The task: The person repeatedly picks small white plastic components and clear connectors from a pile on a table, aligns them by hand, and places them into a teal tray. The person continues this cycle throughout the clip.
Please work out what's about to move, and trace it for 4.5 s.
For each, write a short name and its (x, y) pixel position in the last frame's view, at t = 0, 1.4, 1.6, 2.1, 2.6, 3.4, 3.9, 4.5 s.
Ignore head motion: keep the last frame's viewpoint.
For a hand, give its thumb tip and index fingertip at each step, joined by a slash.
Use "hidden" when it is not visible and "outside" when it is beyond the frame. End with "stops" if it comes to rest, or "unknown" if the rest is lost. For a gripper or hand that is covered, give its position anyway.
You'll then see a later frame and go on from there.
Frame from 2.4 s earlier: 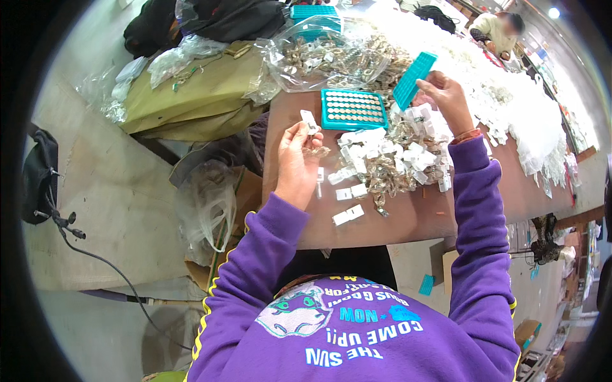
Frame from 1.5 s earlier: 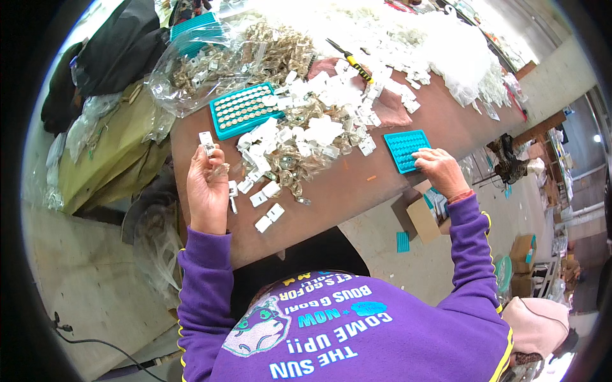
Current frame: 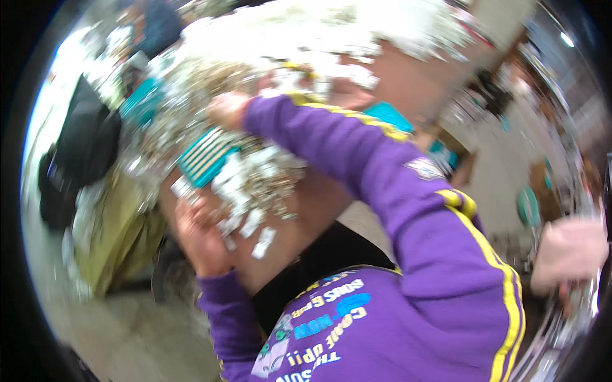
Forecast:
white battery case with LED wire: (185, 191) (208, 181) (211, 191) (245, 244) (240, 261) (244, 251) (235, 255) (214, 238)
left hand: (182, 201)/(191, 199) (203, 189)/(205, 184) (205, 200)/(208, 193) (233, 258)/(238, 244) (226, 264)/(239, 245) (241, 253)/(239, 245) (225, 260)/(227, 244) (210, 245)/(207, 236)
right hand: (221, 120)/(219, 120) (212, 183)/(209, 177) (217, 191)/(213, 187) (248, 234)/(238, 220) (255, 266)/(229, 257) (253, 256)/(234, 251) (243, 259)/(226, 252) (233, 198)/(231, 197)

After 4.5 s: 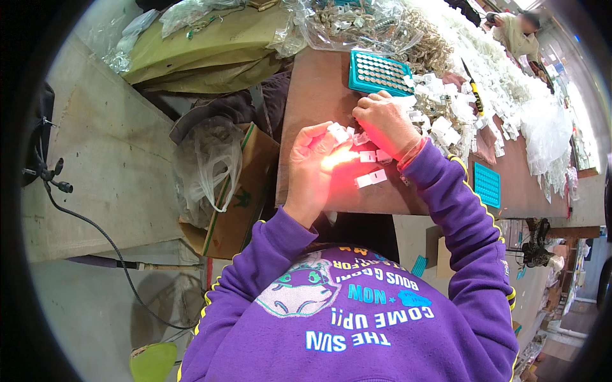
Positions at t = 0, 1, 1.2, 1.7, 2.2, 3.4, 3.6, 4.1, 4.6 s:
white battery case with LED wire: (338, 134) (341, 136) (343, 135) (345, 139) (352, 149) (363, 142) hidden hidden hidden
left hand: (329, 135)/(331, 126) (331, 135)/(334, 125) (327, 132)/(335, 124) (331, 134)/(343, 125) (344, 139)/(351, 132) (355, 159)/(355, 144) (379, 78)/(394, 58) (407, 84)/(411, 82) (358, 102)/(373, 80)
right hand: (363, 122)/(360, 120) (365, 105)/(366, 105) (367, 108)/(364, 107) (360, 135)/(353, 124) (356, 153)/(347, 135) (371, 150)/(373, 132) (397, 162)/(399, 156) (419, 174)/(423, 168) (445, 98)/(446, 90)

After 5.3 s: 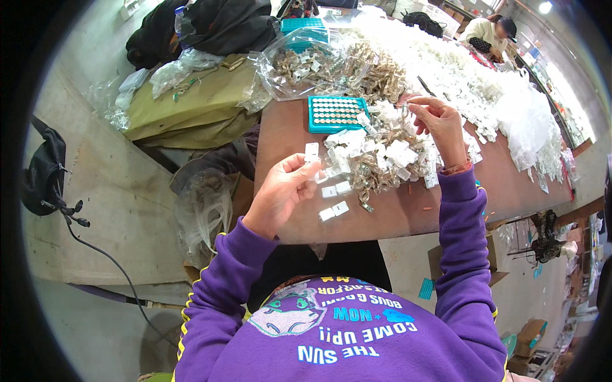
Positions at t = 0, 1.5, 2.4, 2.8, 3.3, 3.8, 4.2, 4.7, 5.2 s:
white hinged battery case: (312, 154) (329, 125) (333, 124) (323, 129) (311, 133) (298, 144) (291, 142) stops
coiled LED wire with circuit board: (408, 113) (361, 146) (362, 141) (346, 149) (318, 156) (324, 132) (330, 141) (328, 141) (329, 147)
left hand: (315, 163)/(317, 162) (353, 129)/(357, 123) (353, 128)/(355, 133) (351, 133)/(356, 134) (328, 139)/(343, 135) (321, 147)/(330, 145) (313, 162)/(325, 157) (315, 156)/(319, 152) (312, 153)/(314, 148)
right hand: (411, 106)/(408, 105) (376, 135)/(370, 136) (371, 149)/(370, 145) (373, 155)/(370, 147) (368, 162)/(355, 151) (351, 151)/(345, 138) (359, 160)/(333, 161) (338, 150)/(335, 163) (337, 162)/(336, 160)

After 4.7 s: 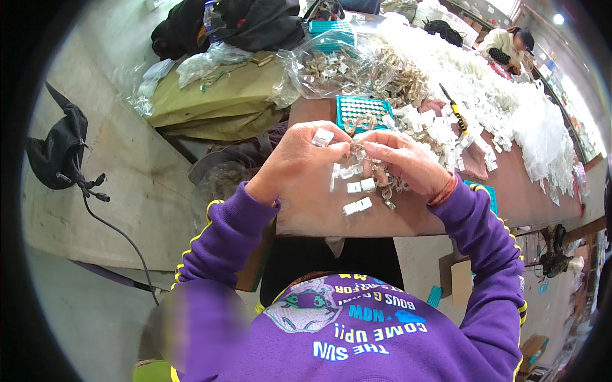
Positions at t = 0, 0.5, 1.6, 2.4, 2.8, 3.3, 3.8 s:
white hinged battery case: (322, 138) (324, 138) (309, 157) (306, 180) (334, 171) (374, 179) (379, 189)
coiled LED wire with circuit board: (359, 137) (359, 143) (333, 177) (360, 201) (383, 201) (406, 222) hidden
left hand: (346, 150)/(349, 146) (343, 147)/(344, 143) (328, 165)/(340, 161) (337, 180)/(342, 173) (362, 171)/(370, 169) (399, 184)/(407, 187) (405, 196)/(402, 196)
right hand: (368, 145)/(364, 158) (367, 156)/(364, 156) (371, 163)/(367, 132) (363, 193)/(359, 190) (396, 183)/(400, 170) (415, 196)/(423, 185) (411, 205)/(418, 198)

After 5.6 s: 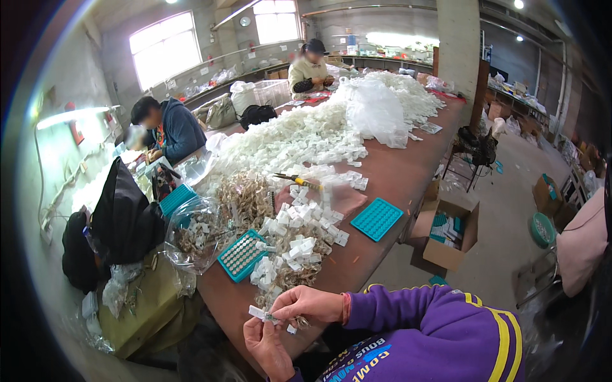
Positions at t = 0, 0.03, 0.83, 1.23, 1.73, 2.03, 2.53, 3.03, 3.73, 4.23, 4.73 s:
white hinged battery case: (262, 314) (263, 315) (262, 315) (246, 310) (249, 309) (248, 312) (250, 304) (214, 281) (230, 270) (231, 268) (234, 264)
coiled LED wire with circuit board: (295, 321) (296, 321) (294, 333) (280, 321) (286, 305) (281, 314) (277, 313) (243, 301) hidden hidden hidden
left hand: (266, 320)/(259, 316) (267, 321)/(260, 317) (272, 329)/(264, 332) (253, 312)/(246, 315) (260, 314)/(251, 317) (249, 318)/(245, 318) (243, 313)/(247, 308) (211, 286)/(213, 284) (225, 277)/(229, 275) (228, 275)/(230, 270) (230, 273)/(232, 266)
right hand: (275, 314)/(271, 319) (275, 314)/(271, 319) (270, 320)/(279, 322) (267, 318)/(269, 318) (274, 312)/(275, 311) (271, 316)/(274, 316) (267, 316)/(267, 317) (250, 224)/(246, 223) (260, 235)/(258, 233) (251, 231)/(247, 231) (240, 242)/(236, 238)

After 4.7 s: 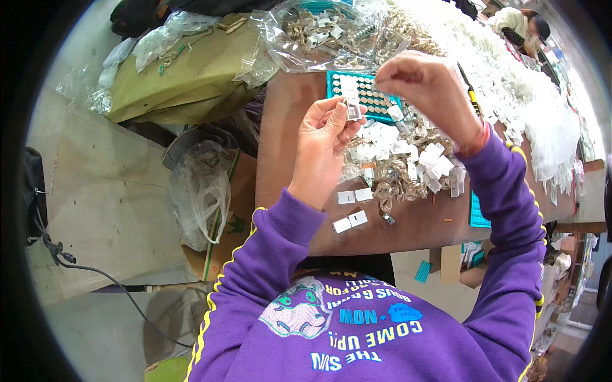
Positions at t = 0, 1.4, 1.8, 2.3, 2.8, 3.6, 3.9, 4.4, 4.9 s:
white hinged battery case: (351, 100) (365, 115) (362, 114) (350, 107) (357, 108) (368, 115) (367, 120) (381, 116) (359, 188)
left hand: (337, 106)/(344, 100) (351, 110)/(358, 110) (348, 110)/(353, 111) (336, 108)/(345, 107) (344, 109)/(349, 108) (357, 118)/(360, 114) (357, 121)/(359, 119) (366, 118)/(372, 115) (342, 171)/(364, 166)
right hand: (385, 87)/(384, 78) (370, 117)/(367, 111) (367, 119)/(364, 111) (398, 89)/(393, 84) (397, 104)/(396, 99) (375, 119)/(377, 111) (373, 124)/(373, 116) (404, 118)/(402, 95) (355, 207)/(362, 175)

